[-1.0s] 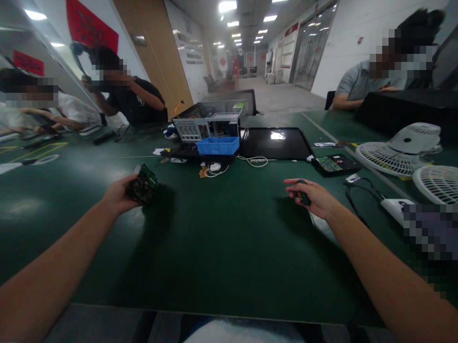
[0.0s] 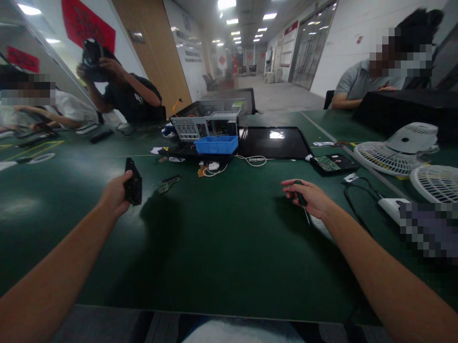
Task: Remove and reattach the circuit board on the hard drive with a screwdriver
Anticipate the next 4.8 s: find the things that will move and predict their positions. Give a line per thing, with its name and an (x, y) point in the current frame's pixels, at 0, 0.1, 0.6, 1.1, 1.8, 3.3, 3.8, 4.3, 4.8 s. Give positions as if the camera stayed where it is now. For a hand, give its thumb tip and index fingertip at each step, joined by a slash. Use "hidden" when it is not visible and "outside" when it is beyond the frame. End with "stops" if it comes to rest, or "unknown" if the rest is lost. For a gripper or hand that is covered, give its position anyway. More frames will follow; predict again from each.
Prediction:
black hard drive: (133, 182) (143, 180) (247, 203) (262, 211) stops
green circuit board: (168, 185) (168, 185) (168, 185) (168, 185) (168, 185) hidden (172, 180) (139, 182) (137, 185)
left hand: (133, 175)/(139, 172) (136, 174)/(145, 172) (238, 179)/(247, 193) (268, 182)/(258, 196) (262, 234)/(259, 194) unknown

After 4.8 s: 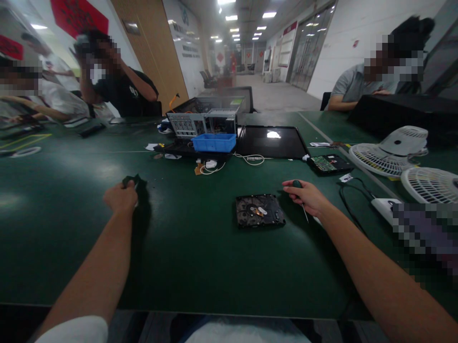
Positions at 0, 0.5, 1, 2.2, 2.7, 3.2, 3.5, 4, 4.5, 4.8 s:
green circuit board: (131, 182) (141, 183) (151, 178) (152, 180) (160, 183) (173, 182) (188, 182) (214, 183) (246, 181) (253, 182)
left hand: (134, 182)/(131, 189) (148, 183)/(142, 188) (154, 180)/(149, 174) (150, 182)/(148, 177) (154, 184)/(154, 179) (172, 186)/(172, 181) (185, 186)/(187, 181) (213, 187)/(216, 182) (242, 185)/(246, 182) (246, 184)/(251, 182)

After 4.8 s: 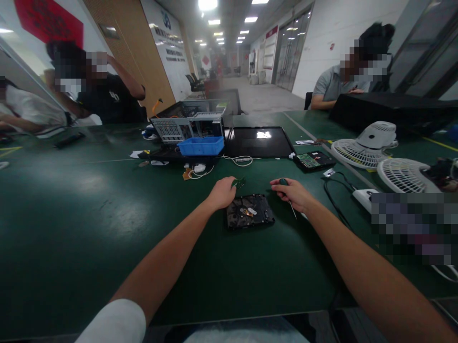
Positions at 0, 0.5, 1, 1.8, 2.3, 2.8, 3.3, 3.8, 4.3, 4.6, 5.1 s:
green circuit board: (239, 184) (250, 179) (261, 192) (257, 202) (256, 204) (257, 208) (261, 208) (260, 208) (255, 213) (255, 210) (256, 208)
green-handled screwdriver: (288, 195) (285, 194) (285, 194) (276, 195) (275, 194) (273, 196) (274, 196) (272, 199) (284, 195) (259, 181) (243, 182)
left hand: (234, 186)/(239, 184) (244, 183)/(246, 179) (262, 218)/(257, 185) (252, 212)/(252, 186) (254, 207)/(258, 190) (256, 210)/(257, 194) (268, 224)/(264, 203) (261, 224)/(265, 208) (254, 228)/(257, 216) (257, 225)/(257, 214) (256, 224)/(258, 212)
right hand: (272, 188)/(271, 183) (266, 185)/(266, 180) (270, 186)/(271, 185) (264, 197)/(261, 186) (264, 199)/(260, 188) (261, 201)/(259, 192) (263, 202)/(260, 192) (259, 203)/(258, 196) (266, 183)/(269, 186) (252, 185)/(250, 183) (239, 186)/(238, 185)

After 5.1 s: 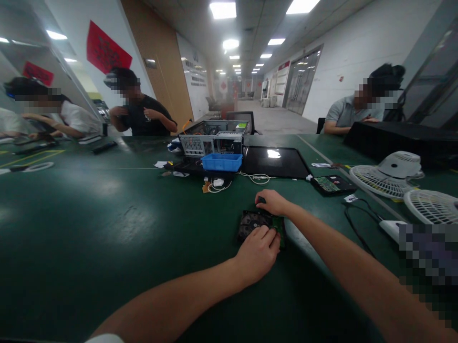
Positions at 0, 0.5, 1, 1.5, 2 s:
left hand: (279, 247)/(281, 235) (279, 248)/(282, 235) (279, 248)/(282, 236) (281, 250)/(282, 236) (294, 246)/(287, 238)

